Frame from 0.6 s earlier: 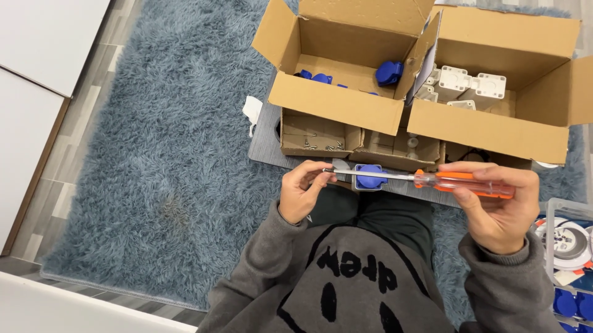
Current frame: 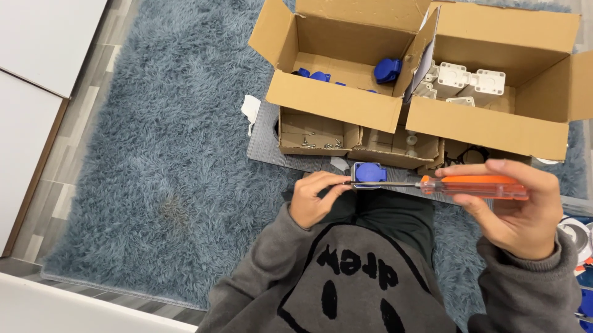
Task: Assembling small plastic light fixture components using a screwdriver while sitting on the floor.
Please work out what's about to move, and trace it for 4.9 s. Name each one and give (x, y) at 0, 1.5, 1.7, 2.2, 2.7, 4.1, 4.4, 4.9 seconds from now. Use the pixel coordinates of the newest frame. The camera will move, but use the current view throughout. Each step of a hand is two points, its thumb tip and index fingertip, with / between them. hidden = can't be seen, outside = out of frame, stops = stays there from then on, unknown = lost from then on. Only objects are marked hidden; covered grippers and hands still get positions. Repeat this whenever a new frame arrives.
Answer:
orange-handled screwdriver: (443, 185) (414, 137) (415, 135) (413, 142) stops
small metal screw: (347, 183) (384, 168) (383, 169) hidden hidden hidden hidden hidden
left hand: (347, 188)/(349, 180) (377, 193)/(373, 170) stops
right hand: (459, 204)/(497, 169) (425, 147)/(433, 99) (402, 141)/(428, 91) (397, 143)/(412, 103) (402, 148)/(412, 105) (390, 140)/(409, 98) (417, 160)/(408, 111) (378, 138)/(411, 99)

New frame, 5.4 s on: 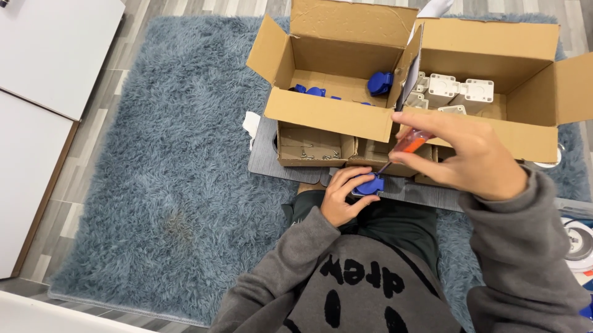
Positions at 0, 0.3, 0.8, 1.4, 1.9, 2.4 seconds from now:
orange-handled screwdriver: (404, 147) (404, 147) (399, 148) (401, 144) (397, 152) (449, 145)
right hand: (401, 160)/(398, 115) (377, 141)/(402, 111) (407, 161)/(395, 112) (385, 147)/(403, 108) (395, 163)/(410, 123) (439, 147)/(493, 112)

